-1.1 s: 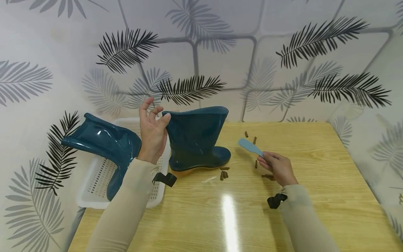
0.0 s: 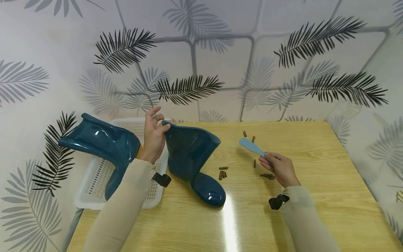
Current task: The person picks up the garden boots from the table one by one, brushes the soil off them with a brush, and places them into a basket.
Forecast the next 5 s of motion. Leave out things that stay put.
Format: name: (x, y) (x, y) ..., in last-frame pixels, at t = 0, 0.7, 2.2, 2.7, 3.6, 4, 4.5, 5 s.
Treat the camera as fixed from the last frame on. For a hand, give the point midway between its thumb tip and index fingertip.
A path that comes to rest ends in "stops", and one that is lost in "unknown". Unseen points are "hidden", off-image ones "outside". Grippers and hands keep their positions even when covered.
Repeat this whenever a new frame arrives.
teal rubber garden boot: (191, 161) (191, 161) (172, 168) (179, 160) (189, 148) (180, 149) stops
light blue brush: (256, 149) (256, 150) (251, 152) (251, 152) (241, 147) (236, 147) (217, 143) (198, 136)
left hand: (169, 115) (169, 121) (147, 141) (158, 137) (169, 120) (160, 124) (158, 131) (160, 131)
right hand: (261, 151) (262, 152) (257, 154) (257, 155) (248, 150) (243, 149) (227, 145) (211, 139)

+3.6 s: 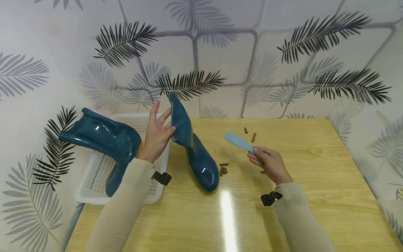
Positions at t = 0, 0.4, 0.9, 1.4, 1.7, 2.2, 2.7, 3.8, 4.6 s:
teal rubber garden boot: (190, 145) (181, 146) (178, 148) (181, 147) (181, 146) (179, 147) (178, 148) stops
light blue brush: (242, 143) (237, 143) (218, 140) (200, 132) (197, 136) (194, 137) (190, 138) (194, 138) (196, 139)
left hand: (170, 116) (161, 120) (159, 127) (161, 127) (161, 127) (158, 128) (155, 131) stops
right hand: (249, 147) (245, 146) (228, 142) (212, 135) (210, 139) (207, 140) stops

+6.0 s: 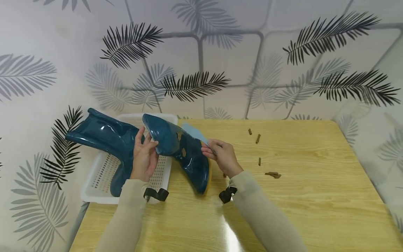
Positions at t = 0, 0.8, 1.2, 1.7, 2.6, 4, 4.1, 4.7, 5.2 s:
teal rubber garden boot: (178, 146) (177, 147) (177, 147) (176, 146) (176, 146) (175, 146) (175, 147) (178, 146) (192, 146)
light blue brush: (198, 135) (198, 137) (199, 141) (197, 146) (195, 147) (196, 158) (198, 160) (202, 157) (223, 144)
left hand: (156, 133) (154, 135) (154, 134) (154, 134) (154, 134) (152, 134) (152, 134) (161, 140) (178, 129)
right hand: (208, 142) (207, 142) (209, 144) (209, 148) (208, 150) (205, 160) (206, 162) (210, 160) (231, 149)

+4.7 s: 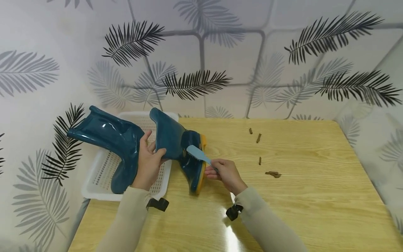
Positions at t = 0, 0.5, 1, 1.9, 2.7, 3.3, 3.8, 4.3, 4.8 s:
teal rubber garden boot: (178, 144) (193, 145) (220, 145) (206, 148) (200, 151) (198, 152) (200, 151) (201, 151) (208, 148)
light blue brush: (202, 156) (224, 143) (245, 136) (224, 156) (218, 164) (221, 162) (230, 158) (235, 152) (247, 149)
left hand: (162, 138) (179, 127) (201, 125) (183, 143) (178, 148) (176, 149) (176, 148) (177, 147) (185, 141)
right hand: (211, 158) (231, 148) (249, 144) (233, 162) (227, 168) (230, 164) (237, 160) (243, 157) (250, 153)

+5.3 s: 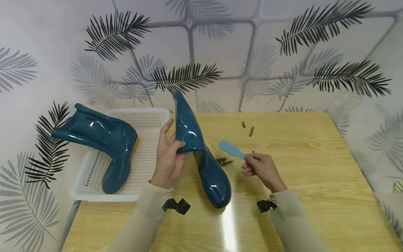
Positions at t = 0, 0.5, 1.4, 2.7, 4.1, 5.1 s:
teal rubber garden boot: (200, 149) (189, 136) (169, 121) (134, 119) (145, 136) (161, 146)
light blue brush: (235, 151) (238, 155) (207, 173) (238, 154) (248, 152) (275, 152)
left hand: (182, 130) (167, 117) (145, 101) (104, 95) (139, 118) (163, 132)
right hand: (241, 155) (243, 160) (219, 171) (244, 158) (253, 158) (277, 157)

